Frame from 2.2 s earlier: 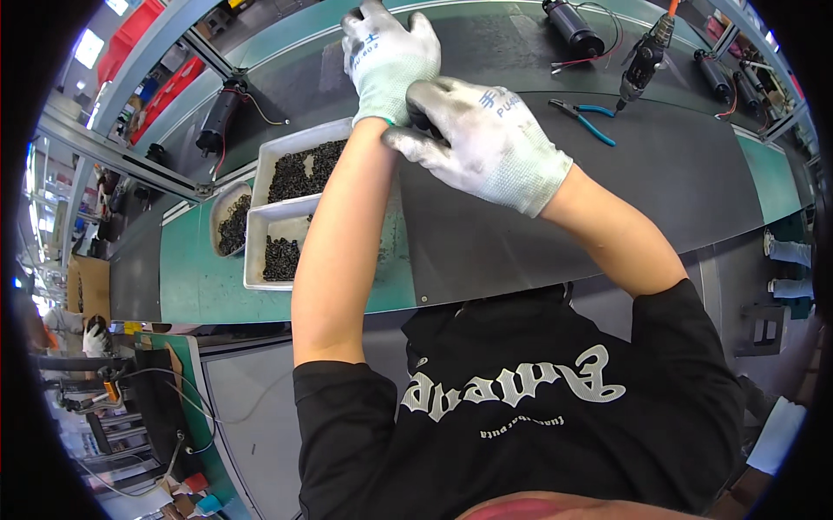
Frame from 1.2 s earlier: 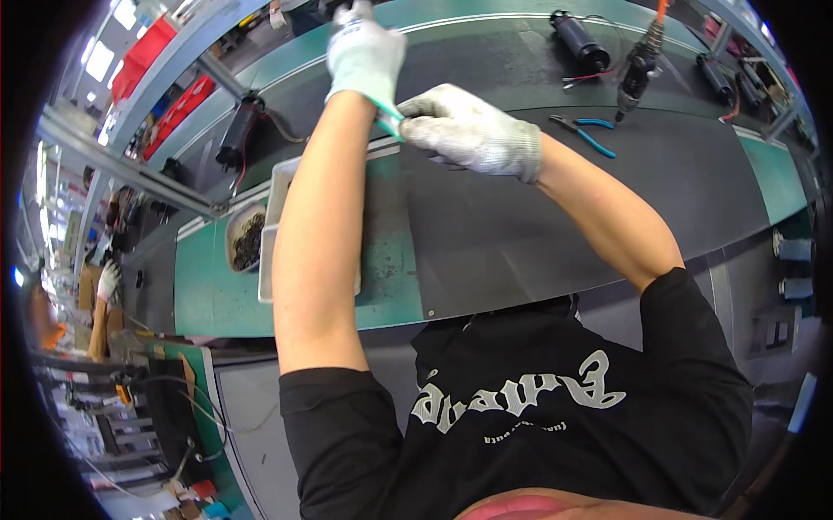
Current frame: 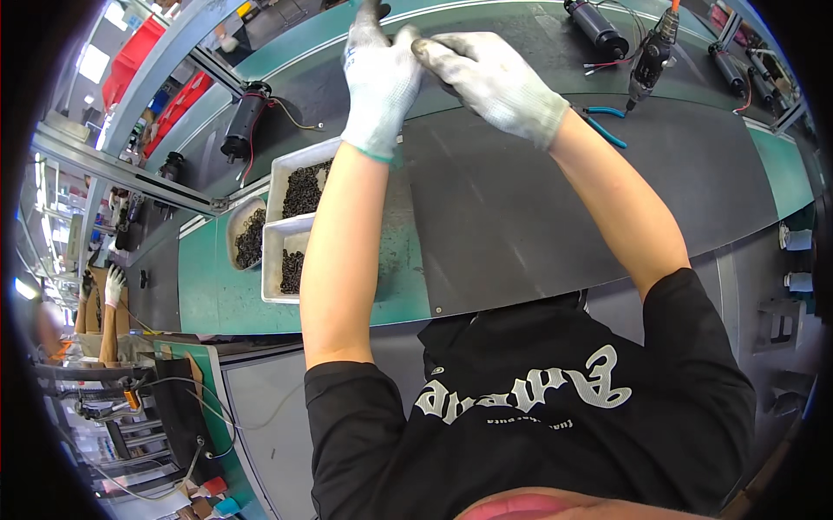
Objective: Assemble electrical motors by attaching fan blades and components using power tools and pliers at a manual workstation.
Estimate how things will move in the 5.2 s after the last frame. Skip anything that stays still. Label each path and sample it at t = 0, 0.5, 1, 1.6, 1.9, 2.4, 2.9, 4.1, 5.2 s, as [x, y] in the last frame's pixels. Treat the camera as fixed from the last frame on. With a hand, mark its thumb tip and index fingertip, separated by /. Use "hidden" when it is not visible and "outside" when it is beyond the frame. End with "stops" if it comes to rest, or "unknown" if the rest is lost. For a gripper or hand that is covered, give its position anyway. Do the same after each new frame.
left hand: [392, 39]/[366, 7] [409, 41]/[351, 19] [418, 45]/[376, 16] [408, 39]/[380, 0] [371, 84]/[369, 77] [274, 163]/[367, 86] [326, 99]/[339, 50] [331, 226]/[326, 47] [405, 17]/outside
right hand: [405, 60]/[417, 88] [397, 82]/[427, 87] [410, 80]/[428, 111] [410, 81]/[424, 109] [345, 289]/[350, 255] [359, 199]/[366, 176] [359, 168]/[381, 155] [410, 149]/[409, 125] [365, 142]/[400, 127]

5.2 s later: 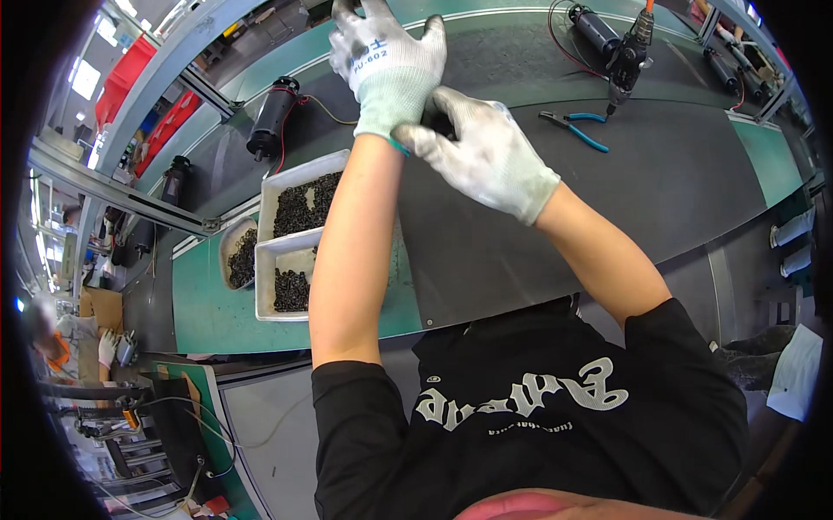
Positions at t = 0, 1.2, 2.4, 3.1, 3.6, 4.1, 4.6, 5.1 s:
grey cylindrical motor with black fan: [272, 117] [272, 117] [474, 127] [482, 149] [482, 149] [482, 149] [482, 149] [489, 186]
black electric screwdriver with orange cord: [629, 61] [629, 61] [629, 61] [629, 61] [634, 90] [573, 143] [587, 163] [572, 175]
left hand: [431, 20]/outside [186, 278]/[181, 268] [272, 221]/[264, 212] [287, 199]/[276, 185] [468, 210]/[479, 199] [494, 203]/[506, 197] [510, 213]/[515, 212] [484, 219]/[507, 230]
right hand: [404, 129]/[429, 121] [272, 132]/[278, 142] [505, 193]/[520, 192] [648, 100]/[666, 85] [646, 76]/[630, 65] [611, 104]/[592, 38] [596, 108]/[589, 61] [583, 116]/[585, 79]

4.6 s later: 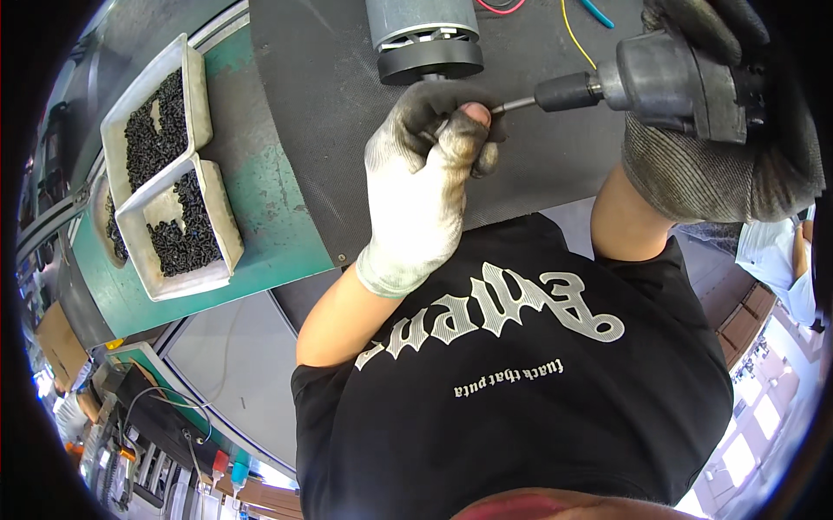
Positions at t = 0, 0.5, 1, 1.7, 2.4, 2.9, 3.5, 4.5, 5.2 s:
grey cylindrical motor with black fan: [423, 29] [421, 38] [425, 39] outside outside outside outside outside [405, 34]
blue-handled pliers: [595, 12] [595, 12] [595, 12] [595, 12] outside outside outside outside outside
black electric screwdriver with orange cord: [677, 86] [604, 67] [571, 43] [717, 31] hidden hidden hidden hidden hidden
left hand: [470, 105]/[475, 94] [412, 94]/[450, 108] [404, 90]/[460, 90] [420, 109]/[435, 113] [101, 237]/[100, 234] [106, 196]/[102, 200] [235, 87]/[247, 56] outside unknown

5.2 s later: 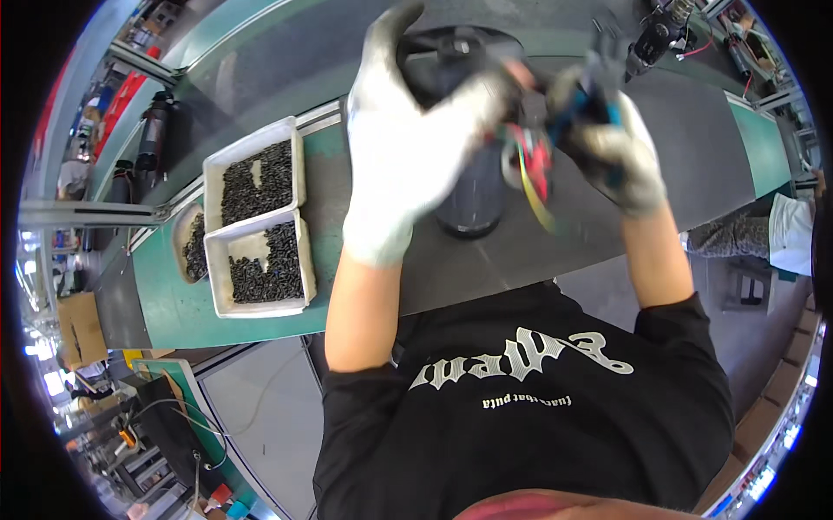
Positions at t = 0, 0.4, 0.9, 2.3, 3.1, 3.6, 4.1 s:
grey cylindrical motor with black fan: [469, 156] [493, 170] [485, 198] [512, 167] outside outside outside
grey cylindrical motor with black fan: [154, 133] [154, 133] [154, 133] [154, 133] [154, 133] [166, 125] [192, 90]
blue-handled pliers: [599, 84] [595, 138] [598, 87] [566, 134] stops
left hand: [521, 76]/[422, 29] [533, 298]/[489, 98] [520, 317]/[484, 175] [531, 257]/[455, 63] [184, 378]/[187, 372] [186, 303]/[174, 311] [185, 300]/[173, 309]
right hand: [587, 129]/[557, 91] [633, 154]/[581, 85] [590, 101]/[592, 67] [503, 207]/[491, 130] outside [153, 167]/[168, 158] [214, 80]/[233, 63]

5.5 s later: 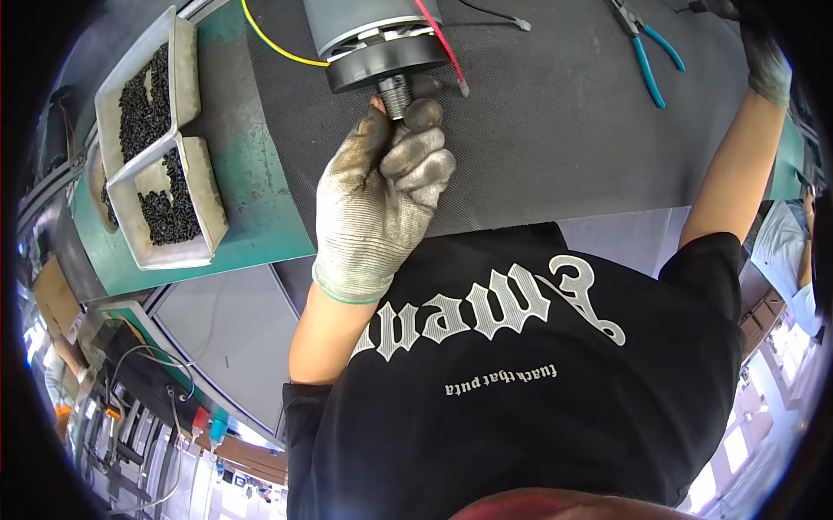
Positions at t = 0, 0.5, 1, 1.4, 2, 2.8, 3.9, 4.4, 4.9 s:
grey cylindrical motor with black fan: [375, 29] [404, 29] outside outside outside outside outside outside outside
blue-handled pliers: [643, 42] [643, 42] [643, 42] [651, 45] [646, 41] [734, 126] [615, 46] outside [707, 39]
left hand: [363, 103]/[398, 85] [422, 94]/[429, 94] [242, 226]/[232, 188] [103, 173]/[95, 173] [100, 163]/[101, 151] [79, 213]/[63, 143] unknown

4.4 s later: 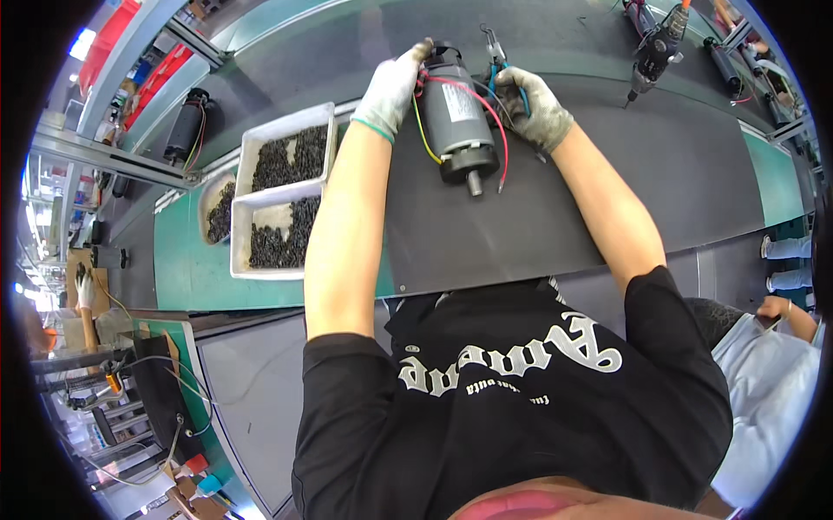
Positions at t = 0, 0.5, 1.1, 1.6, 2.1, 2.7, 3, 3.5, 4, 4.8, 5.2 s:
grey cylindrical motor with black fan: [456, 114] [487, 117] [490, 161] [530, 117] [539, 22] [548, 3] [548, 3] [548, 3] [548, 3] [548, 3] hidden
grey cylindrical motor with black fan: [186, 126] [186, 126] [186, 126] [186, 126] [186, 126] [186, 126] [186, 126] [202, 110] [200, 94] [432, 99] [447, 128]
blue-handled pliers: [500, 65] [584, 109] [610, 82] [590, 129] stops
left hand: [424, 42]/[425, 68] [530, 179]/[476, 56] [520, 262]/[470, 132] [552, 142]/[519, 63] [350, 354]/[366, 358] [358, 320]/[372, 313] [238, 328]/[240, 325] [203, 259]/[186, 261] [203, 253]/[187, 254] [169, 272]/[165, 271] [404, 238]/[424, 240]
right hand: [502, 82]/[496, 81] [599, 139]/[585, 82] [592, 88]/[574, 38] [495, 194]/[503, 143] [542, 14]/[560, 8] [372, 35]/[365, 23] [189, 129]/[195, 137] [185, 167]/[187, 169] [197, 83]/[206, 87] [436, 175]/[443, 180] [537, 185]/[527, 161]

